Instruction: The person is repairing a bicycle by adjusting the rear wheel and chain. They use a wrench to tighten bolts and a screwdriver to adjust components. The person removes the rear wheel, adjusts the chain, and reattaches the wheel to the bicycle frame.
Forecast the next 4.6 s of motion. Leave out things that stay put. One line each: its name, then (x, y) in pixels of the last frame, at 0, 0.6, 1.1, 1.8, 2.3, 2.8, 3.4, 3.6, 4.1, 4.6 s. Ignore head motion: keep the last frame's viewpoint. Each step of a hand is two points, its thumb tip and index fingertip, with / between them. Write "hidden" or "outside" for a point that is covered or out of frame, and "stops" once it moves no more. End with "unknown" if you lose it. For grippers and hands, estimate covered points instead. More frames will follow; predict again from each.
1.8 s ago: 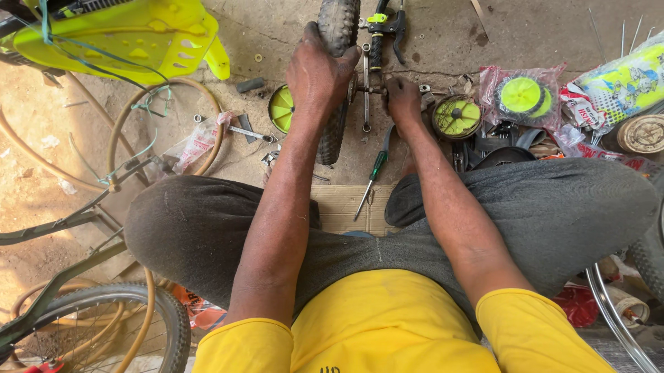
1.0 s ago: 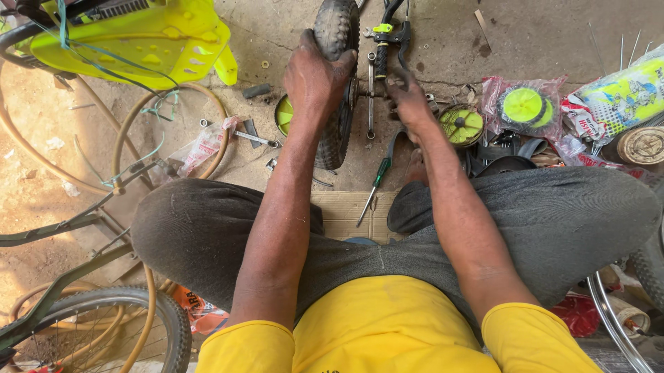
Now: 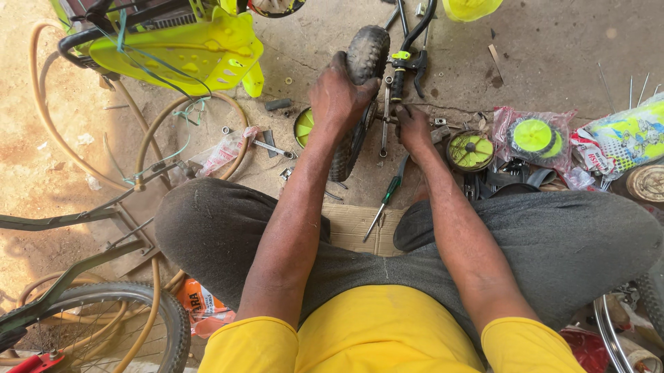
left hand: (376, 80)/(343, 56) (377, 81)/(346, 57) (376, 78)/(343, 49) (377, 77)/(344, 54) (375, 76)/(344, 54) (378, 77)/(347, 53) (370, 75)/(337, 43) (369, 72)/(335, 38) (369, 74)/(336, 40) (375, 78)/(346, 39)
right hand: (399, 107)/(394, 104) (402, 108)/(397, 111) (396, 108)/(392, 105) (398, 111)/(395, 109) (397, 106)/(394, 103) (397, 108)/(397, 100) (400, 106)/(396, 104) (402, 104)/(395, 103) (397, 105)/(392, 107) (402, 92)/(397, 106)

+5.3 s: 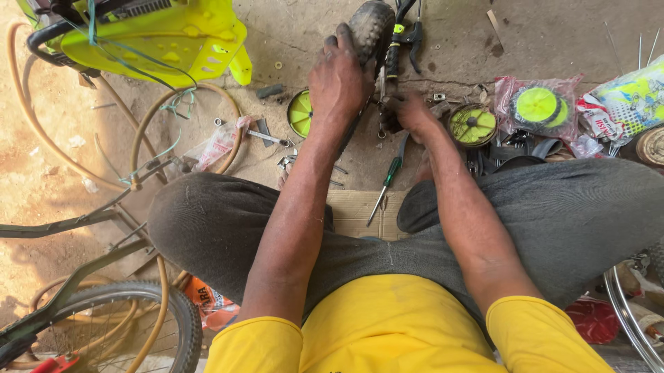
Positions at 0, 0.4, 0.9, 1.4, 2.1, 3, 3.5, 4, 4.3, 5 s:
left hand: (370, 58)/(337, 18) (369, 60)/(335, 20) (366, 58)/(333, 18) (369, 61)/(334, 21) (377, 67)/(345, 21) (380, 69)/(347, 22) (374, 63)/(341, 25) (370, 61)/(337, 23) (368, 59)/(334, 21) (366, 59)/(331, 21)
right hand: (388, 91)/(387, 93) (388, 96)/(389, 95) (384, 101)/(387, 95) (410, 70)/(401, 82) (395, 79)/(392, 101) (397, 83)/(396, 97) (400, 88)/(399, 100) (396, 82)/(394, 90) (396, 96)/(396, 85) (397, 84)/(395, 84)

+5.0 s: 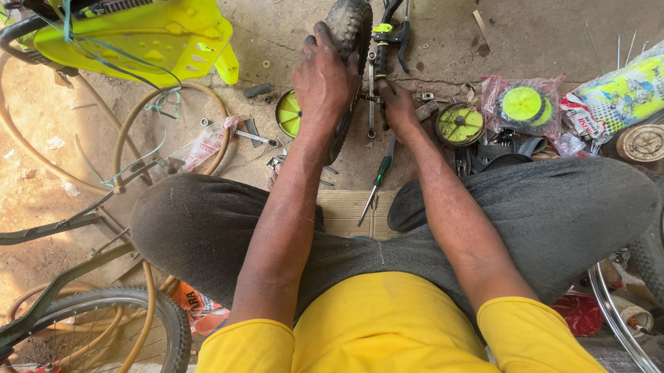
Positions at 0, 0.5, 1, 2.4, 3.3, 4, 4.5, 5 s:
small black bicycle wheel: (347, 83) (348, 91) (321, 92) (314, 110) (324, 111) (303, 140) (285, 145) (266, 142)
metal pliers: (320, 174) (320, 174) (320, 174) (428, 113) (433, 113) (377, 124) (346, 118) (213, 135)
left hand: (351, 60)/(316, 23) (346, 59)/(320, 41) (321, 51)/(305, 53) (284, 94)/(250, 77) (320, 105)/(276, 70) (301, 119)/(267, 71) (336, 97)/(338, 108) (246, 114)/(232, 100)
right hand: (384, 85)/(381, 84) (376, 92)/(374, 89) (354, 139)/(357, 136) (401, 98)/(402, 100) (405, 98)/(406, 99) (355, 123)/(362, 116) (341, 112)/(334, 106) (287, 156)/(295, 144)

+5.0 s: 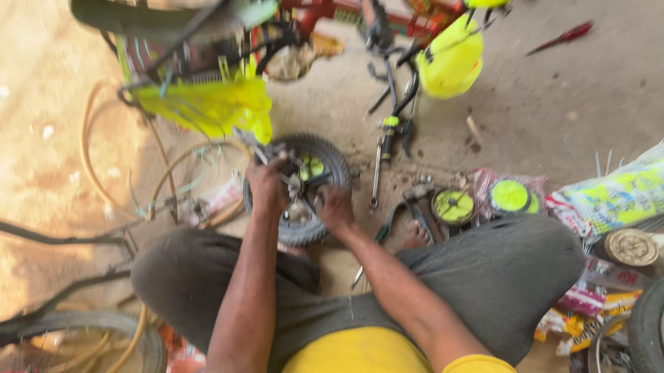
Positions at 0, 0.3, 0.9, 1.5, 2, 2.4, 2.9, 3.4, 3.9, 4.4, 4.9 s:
small black bicycle wheel: (298, 190) (293, 192) (320, 190) (328, 190) (332, 167) (333, 168) (335, 174) (326, 174) (324, 172) (322, 163) (327, 164)
metal pliers: (259, 153) (269, 160) (311, 179) (297, 163) (324, 182) (330, 188) (337, 192) (332, 188) (335, 184) stops
left hand: (286, 153)/(279, 142) (285, 171)/(282, 163) (315, 190)/(309, 181) (304, 174)/(307, 173) (329, 190)/(331, 189) (329, 196)/(333, 197) (330, 201)/(336, 208) (331, 195)/(340, 191) (334, 201)/(338, 190) (331, 201)/(340, 188) (333, 199)/(343, 186)
right hand: (311, 203)/(320, 195) (307, 214)/(310, 204) (336, 167)/(341, 168) (320, 183)/(328, 182) (340, 165)/(346, 164) (338, 166)/(345, 165) (341, 157)/(345, 159) (338, 160)/(343, 159) (340, 165)/(346, 154) (350, 164)/(349, 157) (356, 163)/(353, 157)

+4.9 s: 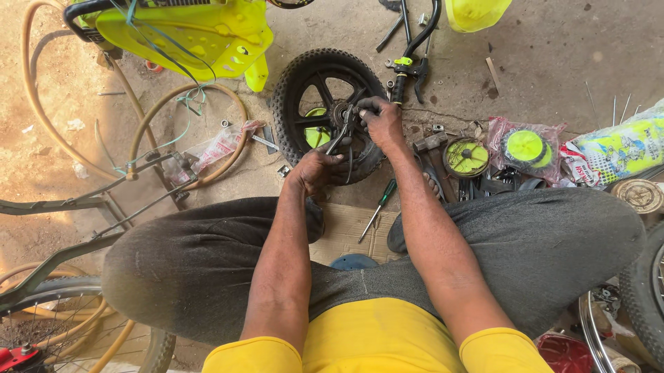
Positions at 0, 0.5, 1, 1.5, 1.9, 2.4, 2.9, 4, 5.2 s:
metal pliers: (344, 136) (345, 140) (341, 141) (341, 143) (336, 124) (338, 118) (341, 119) (346, 124) (350, 126)
long silver ring wrench: hidden hidden hidden hidden hidden hidden (407, 112) (392, 95) (401, 131)
left hand: (342, 156)/(351, 141) (340, 161)/(347, 146) (346, 152)/(347, 148) (347, 150)/(356, 154) (341, 140)/(354, 145) (341, 136)/(355, 140) (345, 132)/(357, 136) (349, 135)/(360, 138) (353, 139)/(366, 141)
right hand: (362, 113)/(359, 106) (356, 120)/(357, 108) (345, 103)/(348, 97) (346, 105)/(345, 95) (394, 113)/(400, 108) (390, 119)/(393, 115) (401, 110)/(396, 110) (368, 94)/(377, 94) (378, 120)/(370, 113)

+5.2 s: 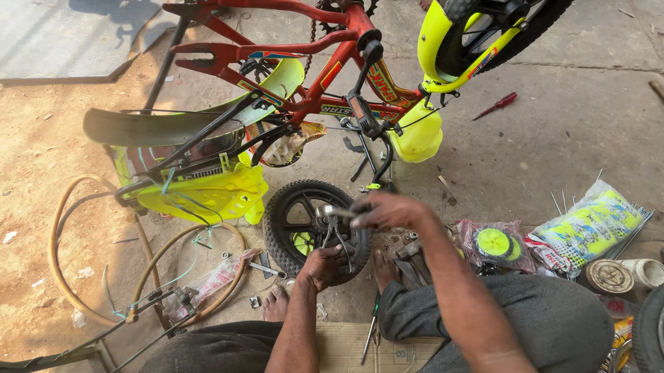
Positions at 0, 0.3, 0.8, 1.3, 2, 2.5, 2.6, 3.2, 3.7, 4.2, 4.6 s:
small black bicycle wheel: (316, 232) (312, 236) (314, 231) (316, 234) (318, 232) (317, 231) (317, 233) (318, 234) (325, 233) stops
metal pliers: (334, 234) (329, 236) (331, 232) (334, 234) (336, 237) (336, 238) (336, 240) (338, 240) (347, 248) stops
long silver ring wrench: (359, 214) (453, 35) (380, 212) (425, 150) (380, 220) (378, 217) (378, 216) (375, 218) (383, 233) (395, 236) (388, 224)
left hand: (338, 244)/(349, 245) (335, 247)/(347, 246) (337, 244)/(349, 246) (340, 243)/(353, 246) (339, 248)/(350, 250) (340, 251)/(347, 247) (340, 251)/(347, 246) (344, 250)/(352, 245) (357, 260)/(363, 260) (362, 259)/(367, 260) (360, 257)/(370, 259)
right hand: (352, 220)/(346, 218) (442, 3)/(434, 28) (375, 206)/(371, 205) (420, 156)/(403, 153) (357, 211)/(361, 213) (350, 212)/(368, 219) (352, 212)/(369, 216) (350, 216)/(360, 217) (364, 229)/(370, 240) (374, 227)/(377, 241) (367, 221)/(376, 225)

